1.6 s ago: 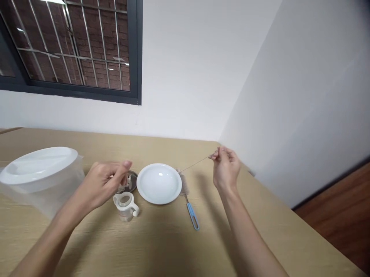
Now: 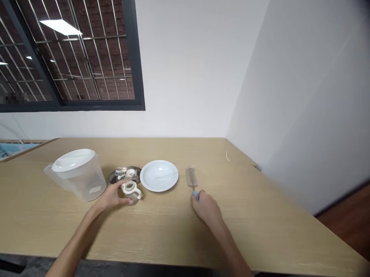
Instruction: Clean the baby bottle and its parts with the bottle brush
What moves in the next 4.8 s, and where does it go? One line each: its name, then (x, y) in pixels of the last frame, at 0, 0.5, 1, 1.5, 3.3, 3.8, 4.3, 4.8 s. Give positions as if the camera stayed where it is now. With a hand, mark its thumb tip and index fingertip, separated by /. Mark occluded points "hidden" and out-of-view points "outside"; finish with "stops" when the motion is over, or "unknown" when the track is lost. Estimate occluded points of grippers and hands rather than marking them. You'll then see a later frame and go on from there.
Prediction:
clear baby bottle with white handles: (131, 192) (128, 180) (128, 170) (127, 174) (123, 174) (123, 175) (122, 173) (123, 177)
bottle brush with blue handle: (193, 185) (193, 172) (165, 163) (161, 176) (180, 160) (179, 163) (178, 166) (163, 178)
left hand: (133, 201)/(133, 184) (132, 186)/(128, 173) (132, 174)/(131, 164) (128, 177)/(130, 166) (118, 171)/(125, 163) (120, 167)/(125, 165) (127, 179)/(125, 166) (128, 183)/(131, 167)
right hand: (191, 194)/(195, 197) (199, 184)/(202, 184) (175, 165)/(174, 166) (173, 178)/(169, 177) (185, 165)/(187, 168) unknown

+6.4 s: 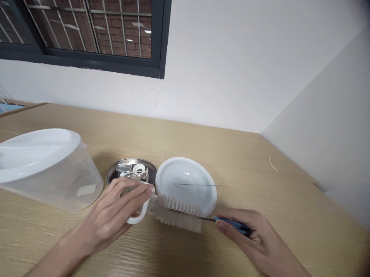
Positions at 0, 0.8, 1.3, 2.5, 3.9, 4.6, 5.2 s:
clear baby bottle with white handles: (139, 206) (130, 198) (131, 197) (131, 195) (130, 195) (131, 197) (131, 199)
bottle brush with blue handle: (197, 217) (183, 202) (181, 205) (179, 204) (180, 196) (180, 201) (179, 201)
left hand: (135, 208)/(155, 191) (138, 202)/(147, 182) (136, 201)/(147, 182) (134, 199)/(145, 180) (134, 196)/(144, 180) (135, 199)/(145, 182) (136, 202)/(147, 183)
right hand: (215, 221)/(211, 228) (226, 209)/(221, 205) (226, 215)/(220, 205) (226, 208)/(223, 220) (228, 205)/(228, 197) (226, 205)/(220, 207) (228, 209)/(224, 203)

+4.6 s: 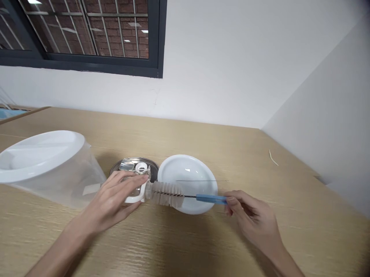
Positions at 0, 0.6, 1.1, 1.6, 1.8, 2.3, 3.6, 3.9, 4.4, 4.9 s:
right hand: (226, 198)/(220, 200) (228, 201)/(224, 196) (221, 202)/(220, 188) (225, 201)/(223, 194) (225, 201)/(221, 198) (222, 203)/(218, 195) (234, 197)/(233, 213) (225, 200)/(226, 189) (229, 199)/(226, 201) (225, 199)/(224, 185)

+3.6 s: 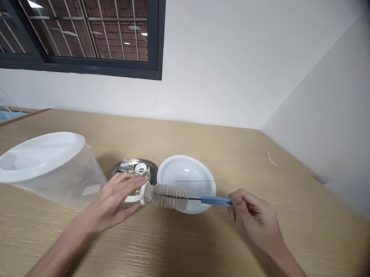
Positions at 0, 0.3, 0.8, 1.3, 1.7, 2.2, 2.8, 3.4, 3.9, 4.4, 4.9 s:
bottle brush with blue handle: (185, 198) (181, 192) (184, 195) (182, 192) (182, 192) (181, 192) (181, 193) (181, 194) (178, 190) (181, 196) (179, 193)
right hand: (231, 197)/(231, 212) (223, 199)/(224, 189) (227, 199)/(224, 201) (223, 198)/(222, 185) (224, 196)/(224, 188) (224, 197)/(221, 191) (222, 198)/(223, 188) (222, 198)/(220, 192) (221, 197)/(221, 187) (228, 198)/(223, 205) (226, 198)/(224, 194)

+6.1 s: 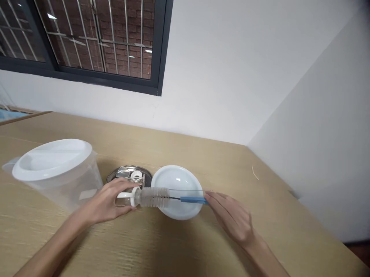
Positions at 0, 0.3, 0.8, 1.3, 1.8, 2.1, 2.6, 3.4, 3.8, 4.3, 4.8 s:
clear baby bottle with white handles: (126, 198) (130, 194) (132, 195) (132, 197) (131, 199) (131, 199) (131, 192) (125, 198) (125, 198) (128, 205) (127, 200)
bottle brush with blue handle: (168, 198) (171, 194) (174, 199) (175, 204) (177, 213) (175, 209) (175, 195) (172, 201) (171, 205) (174, 216) (171, 203)
left hand: (132, 205)/(140, 186) (133, 196)/(142, 180) (135, 198)/(144, 182) (135, 201)/(145, 187) (137, 204)/(146, 189) (136, 204)/(144, 189) (136, 196)/(144, 181) (129, 201)/(138, 184) (129, 202)/(138, 186) (130, 207)/(140, 191) (132, 202)/(139, 187)
right hand: (216, 206)/(207, 197) (213, 199)/(205, 192) (215, 207)/(212, 192) (215, 216)/(212, 220) (228, 231)/(225, 238) (222, 227)/(219, 209) (213, 193)/(218, 211) (235, 193)/(230, 206) (231, 191)/(229, 206) (220, 190)/(223, 191) (215, 208)/(210, 204)

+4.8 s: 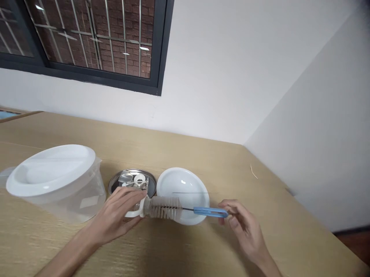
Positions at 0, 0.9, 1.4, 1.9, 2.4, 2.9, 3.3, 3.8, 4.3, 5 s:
clear baby bottle with white handles: (134, 208) (135, 210) (134, 210) (136, 215) (138, 215) (137, 215) (135, 215) (134, 214) (134, 216) (132, 214)
bottle brush with blue handle: (180, 209) (179, 214) (178, 212) (183, 215) (185, 215) (185, 215) (187, 216) (183, 213) (182, 216) (180, 214)
left hand: (139, 210)/(147, 194) (135, 214)/(146, 195) (135, 212)/(145, 194) (134, 217)/(147, 200) (139, 218)/(150, 200) (142, 219)/(150, 202) (140, 220)/(148, 201) (138, 223)/(146, 201) (138, 222)/(147, 202) (137, 223)/(145, 200)
right hand: (227, 214)/(219, 209) (218, 214)/(218, 226) (214, 217)/(211, 207) (218, 210)/(225, 231) (220, 209)/(221, 227) (221, 206)/(219, 226) (225, 210)/(221, 227) (219, 214)/(217, 198) (218, 215)/(218, 211) (218, 217)/(217, 205)

